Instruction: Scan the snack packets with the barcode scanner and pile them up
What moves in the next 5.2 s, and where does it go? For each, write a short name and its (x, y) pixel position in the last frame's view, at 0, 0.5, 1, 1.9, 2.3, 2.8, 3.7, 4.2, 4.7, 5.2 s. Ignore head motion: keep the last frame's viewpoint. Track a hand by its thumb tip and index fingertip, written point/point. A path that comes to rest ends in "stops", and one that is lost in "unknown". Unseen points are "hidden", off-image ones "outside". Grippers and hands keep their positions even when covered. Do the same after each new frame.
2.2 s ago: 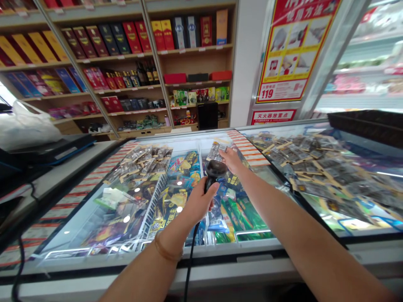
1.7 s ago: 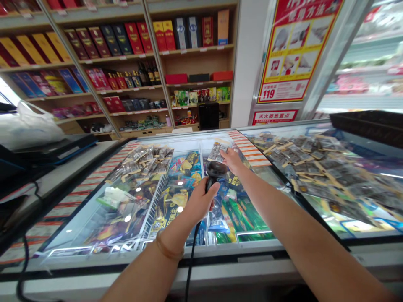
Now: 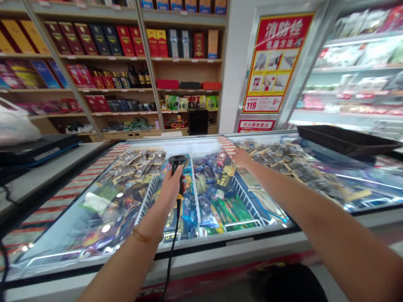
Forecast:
black corded barcode scanner: (178, 164) (193, 164) (193, 166) (204, 172) (205, 171) (188, 168) (102, 181) (187, 164) (198, 168) (201, 170)
small clear and tan snack packet: hidden (272, 158) (218, 148) (207, 156) (206, 155) (206, 157) (158, 161) hidden hidden hidden
small clear and tan snack packet: hidden hidden hidden hidden hidden hidden hidden hidden (255, 155) (218, 151)
left hand: (184, 164)/(180, 173) (202, 171)/(195, 178) (200, 173)/(195, 180) (209, 178)/(202, 187) (209, 179)/(203, 187) (195, 170)/(191, 179) (113, 182)/(113, 192) (195, 165)/(189, 174) (207, 171)/(201, 178) (209, 174)/(202, 181)
right hand: (232, 156)/(231, 156) (265, 158)/(274, 156) (216, 152)/(217, 150) (208, 153)/(206, 154) (207, 153)/(206, 154) (207, 156)/(210, 160) (162, 159)/(164, 156) (240, 158)/(239, 157) (257, 164)/(262, 156) (213, 153)/(214, 153)

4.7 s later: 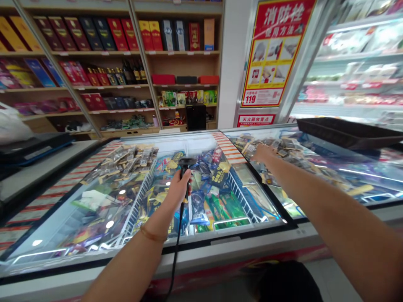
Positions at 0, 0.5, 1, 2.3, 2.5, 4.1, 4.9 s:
black corded barcode scanner: (185, 164) (188, 167) (195, 168) (141, 163) (90, 175) (187, 166) (182, 166)
small clear and tan snack packet: (250, 150) (210, 147) (203, 151) (190, 150) (160, 149) hidden hidden
small clear and tan snack packet: hidden hidden hidden hidden hidden (294, 160) (201, 150)
left hand: (193, 168)/(189, 175) (196, 170)/(190, 177) (200, 175)/(195, 182) (149, 164)/(148, 173) (100, 175)/(101, 185) (193, 172)/(188, 178) (189, 170)/(186, 176)
right hand: (251, 159)/(257, 151) (204, 148)/(206, 149) (201, 150)/(202, 152) (192, 151)/(191, 150) (163, 150)/(166, 144) (284, 161)/(295, 157) (200, 154)/(200, 153)

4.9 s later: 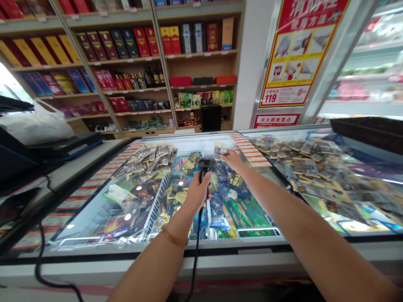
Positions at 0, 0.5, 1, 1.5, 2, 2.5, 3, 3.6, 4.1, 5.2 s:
black corded barcode scanner: (205, 166) (216, 168) (219, 168) (186, 164) (92, 188) (141, 174) (214, 169) (210, 170) (217, 170) (205, 166)
small clear and tan snack packet: (221, 151) (223, 151) (222, 152) (221, 154) (158, 152) hidden hidden hidden hidden hidden
small clear and tan snack packet: hidden hidden hidden hidden hidden hidden (302, 181) (288, 166) (226, 150) (225, 155)
left hand: (213, 171)/(208, 177) (220, 176)/(214, 183) (223, 178)/(216, 186) (193, 167)/(190, 177) (102, 188)/(104, 200) (150, 175)/(148, 186) (222, 174)/(214, 180) (217, 175)/(210, 182) (222, 179)/(215, 185) (213, 173)/(207, 180)
right hand: (220, 155)/(219, 153) (223, 149)/(223, 153) (221, 150)/(221, 152) (224, 151)/(223, 151) (158, 153)/(161, 147) (195, 158)/(196, 149) (311, 188)/(307, 180) (295, 173)/(295, 168) (225, 152)/(225, 149) (225, 153)/(225, 153)

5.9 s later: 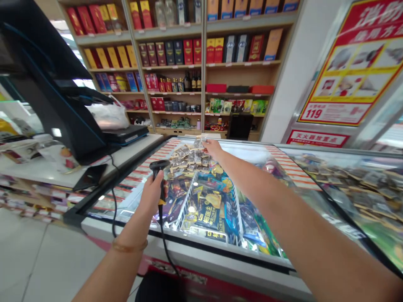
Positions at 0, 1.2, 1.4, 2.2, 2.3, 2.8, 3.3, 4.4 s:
black corded barcode scanner: (158, 168) (266, 175) (264, 177) (248, 170) (247, 169) (251, 171) (265, 175) (252, 167)
small clear and tan snack packet: hidden outside outside (257, 169) (255, 169) (257, 168) (270, 162) (268, 162)
left hand: (165, 169)/(162, 178) (279, 182)/(263, 187) (276, 184)/(260, 189) (258, 173)/(248, 180) (258, 173)/(248, 180) (262, 175)/(252, 182) (274, 183)/(261, 188) (263, 171)/(252, 179)
right hand: (202, 143)/(202, 142) outside outside (262, 166)/(261, 161) (258, 164)/(258, 160) (258, 169)/(261, 169) (267, 160)/(268, 157) (269, 159)/(269, 159)

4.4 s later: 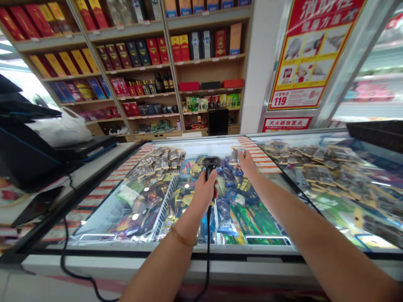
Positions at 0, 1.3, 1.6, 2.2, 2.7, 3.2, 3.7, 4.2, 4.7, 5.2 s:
black corded barcode scanner: (210, 165) (163, 169) (205, 164) (212, 168) (206, 167) (204, 166) (221, 174) (227, 174) (227, 174) (208, 169)
small clear and tan snack packet: hidden hidden hidden (276, 158) (235, 157) (224, 166) (230, 157) (229, 156) (230, 157) (232, 158)
left hand: (219, 168)/(214, 177) (170, 169)/(168, 179) (211, 166)/(207, 175) (220, 174)/(215, 180) (213, 171)/(209, 178) (211, 170)/(208, 178) (227, 182)/(220, 187) (233, 186)/(225, 191) (232, 186)/(225, 190) (213, 173)/(209, 181)
right hand: (236, 152)/(237, 153) (221, 162)/(217, 159) (278, 161)/(273, 160) (280, 161)/(276, 158) (242, 161)/(237, 162) (220, 169)/(227, 169) (230, 153)/(229, 153) (231, 150)/(227, 153) unknown

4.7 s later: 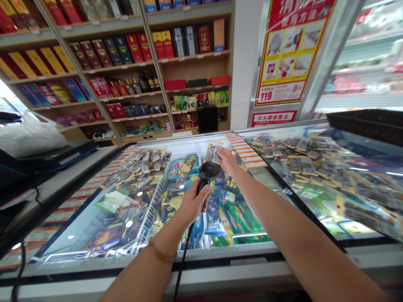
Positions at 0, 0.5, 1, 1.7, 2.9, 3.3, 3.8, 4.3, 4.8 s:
black corded barcode scanner: (208, 173) (187, 169) (93, 186) (168, 166) (183, 170) (185, 169) (189, 168) (206, 173) (210, 174)
small clear and tan snack packet: (216, 154) (218, 155) (162, 150) hidden hidden hidden hidden hidden hidden
small clear and tan snack packet: hidden hidden hidden hidden (204, 176) (202, 176) (208, 156) (216, 152) (216, 153)
left hand: (212, 185)/(208, 190) (192, 173)/(190, 182) (102, 187)/(107, 197) (174, 166)/(173, 176) (190, 173)/(187, 181) (192, 173)/(190, 180) (194, 175)/(192, 182) (211, 185)/(205, 189) (213, 187)/(208, 190)

